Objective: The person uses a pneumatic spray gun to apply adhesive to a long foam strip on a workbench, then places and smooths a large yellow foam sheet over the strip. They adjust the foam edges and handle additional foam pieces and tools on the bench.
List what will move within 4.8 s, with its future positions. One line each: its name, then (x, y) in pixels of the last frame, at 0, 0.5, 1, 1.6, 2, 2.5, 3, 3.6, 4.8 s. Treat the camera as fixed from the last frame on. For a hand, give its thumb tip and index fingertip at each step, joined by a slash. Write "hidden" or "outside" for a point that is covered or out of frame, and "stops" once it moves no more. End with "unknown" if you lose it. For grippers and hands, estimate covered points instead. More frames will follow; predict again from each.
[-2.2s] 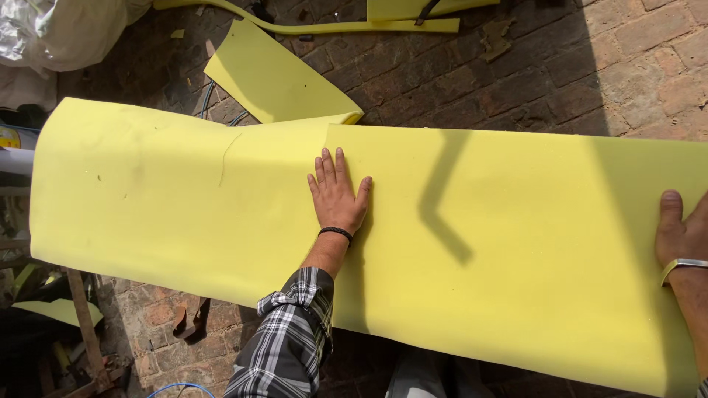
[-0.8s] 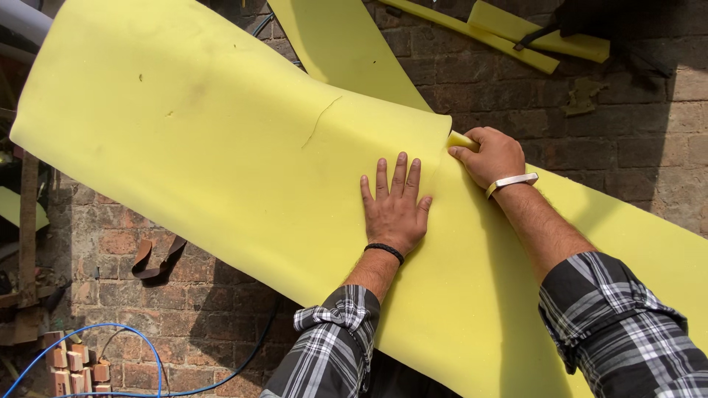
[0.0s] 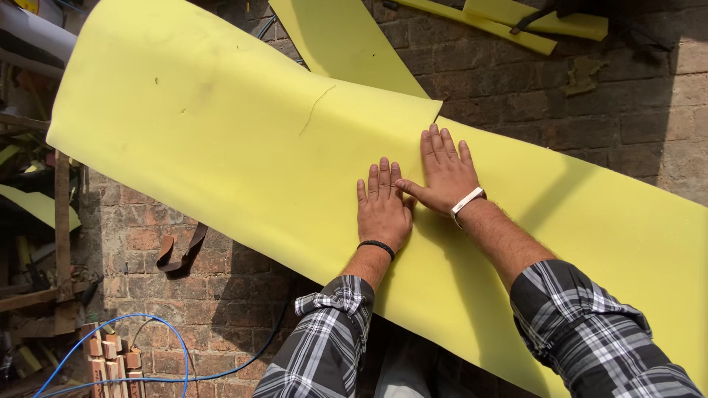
dark wooden panel: hidden hidden hidden hidden (517, 391) (517, 391) (517, 391) (457, 316) (336, 360)
left hand: (410, 196)/(392, 163) (478, 231)/(452, 188) (499, 286)/(482, 239) (512, 313)/(501, 266) (519, 325)/(507, 275) (557, 315)/(558, 267) (468, 327)/(478, 302) (427, 298)/(425, 296) (350, 292)/(371, 284)
right hand: (397, 184)/(424, 136) (526, 207)/(571, 169) (696, 261)/outside (674, 365)/outside (618, 373)/(674, 358) (683, 344)/outside (686, 319)/outside (676, 330)/outside outside/(464, 387)

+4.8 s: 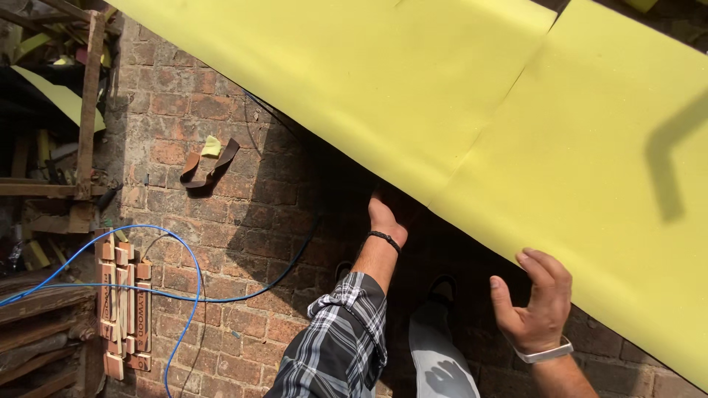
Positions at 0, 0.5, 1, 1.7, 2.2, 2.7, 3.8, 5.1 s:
dark wooden panel: (387, 205) (362, 173) (225, 143) (218, 106) (192, 94) (165, 82) (183, 107) (201, 104)
small yellow foam scrap: (210, 146) (210, 146) (210, 146) (210, 146) (214, 166) hidden (184, 68) (182, 64)
left hand: (383, 192)/(406, 187) (330, 204)/(339, 201) (255, 158)/(265, 142) (201, 185)/(208, 182) (229, 174)/(240, 163) (242, 165)/(246, 163) (168, 80)/(167, 75) (171, 71)/(181, 62)
right hand: (504, 283)/(530, 263) (428, 184)/(440, 179) (259, 150)/(292, 158) (247, 116)/(278, 126) unknown

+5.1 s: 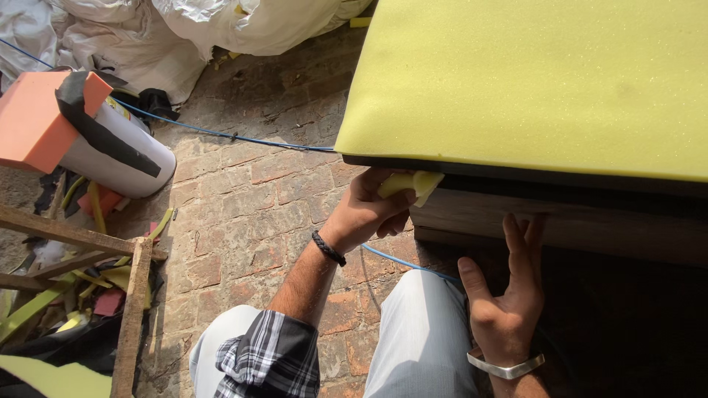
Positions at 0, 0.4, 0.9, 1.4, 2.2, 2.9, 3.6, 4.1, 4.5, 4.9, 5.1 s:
dark wooden panel: (564, 221) (573, 241) (565, 218) (472, 194) (472, 194) (472, 194) hidden hidden hidden hidden hidden
small yellow foam scrap: (412, 185) (409, 209) (430, 180) hidden hidden hidden hidden hidden hidden hidden hidden
left hand: (412, 194)/(416, 180) (412, 229)/(410, 200) (438, 188)/(440, 173) (447, 134)/(435, 125) (449, 104)/(446, 94) (437, 116)/(433, 113) (411, 176)/(401, 159) outside outside outside outside
right hand: (462, 261)/(507, 217) (463, 278)/(498, 245) (467, 230)/(491, 214) (457, 54)/outside (443, 72)/(482, 12) (440, 74)/(476, 15) (447, 106)/(478, 45) (408, 295)/(425, 259) outside outside unknown

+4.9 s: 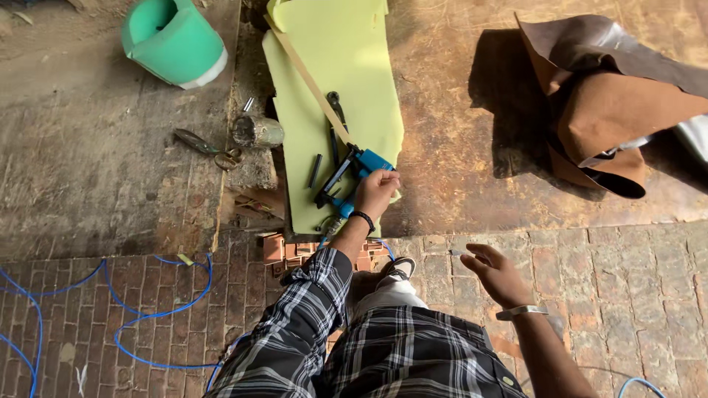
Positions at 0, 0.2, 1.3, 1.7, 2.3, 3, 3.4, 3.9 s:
blue pneumatic staple gun: (360, 177) (360, 177) (355, 155) (359, 157) (348, 158) (348, 158) (382, 151) (373, 135)
crumpled brown leather sheet: (614, 105) (614, 105) (614, 105) (614, 105) outside hidden hidden hidden
curled yellow foam offcut: (337, 105) (337, 105) (337, 105) (337, 105) (337, 105) (337, 105) (337, 105) (392, 75)
thin tan strip: (319, 96) (319, 96) (319, 96) (319, 96) (319, 96) (319, 96) (319, 96) (382, 73)
left hand: (398, 181)/(399, 178) (355, 183)/(356, 179) (354, 177)/(343, 171) (359, 154)/(357, 149) (505, 134)/(506, 133) (440, 129)/(422, 124) (399, 153)/(378, 138) (377, 139)/(359, 123)
right hand: (465, 255)/(470, 244) (416, 228)/(422, 219) (399, 205)/(406, 198) (580, 126)/(563, 151) outside (531, 108)/(516, 114) (437, 131)/(438, 130) (432, 105)/(435, 110)

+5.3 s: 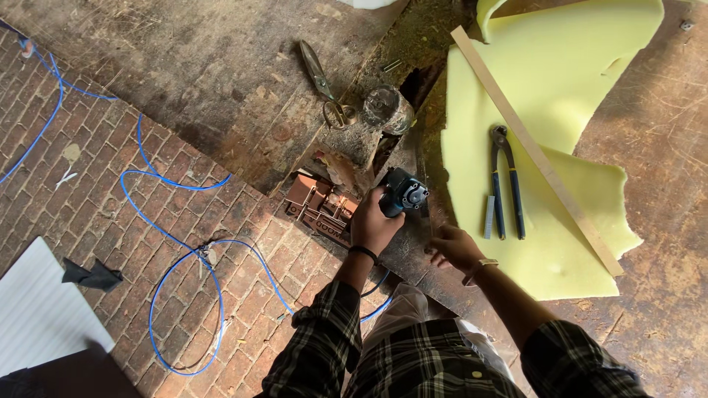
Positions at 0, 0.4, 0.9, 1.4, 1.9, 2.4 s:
curled yellow foam offcut: (537, 149) (528, 146) (543, 135) (554, 115) (547, 123) (657, 178)
thin tan strip: (534, 151) (534, 151) (533, 52) (548, 134) (544, 142) outside
black pincers: (506, 177) (506, 177) (518, 159) (530, 140) hidden hidden
left hand: (401, 213)/(385, 187) (397, 212)/(383, 186) (399, 211)/(390, 186) (407, 216)/(397, 190) stops
right hand: (425, 242)/(429, 243) (457, 204)/(480, 176) (541, 178)/(546, 174) (487, 177)/(524, 163) (539, 170)/(546, 170) outside

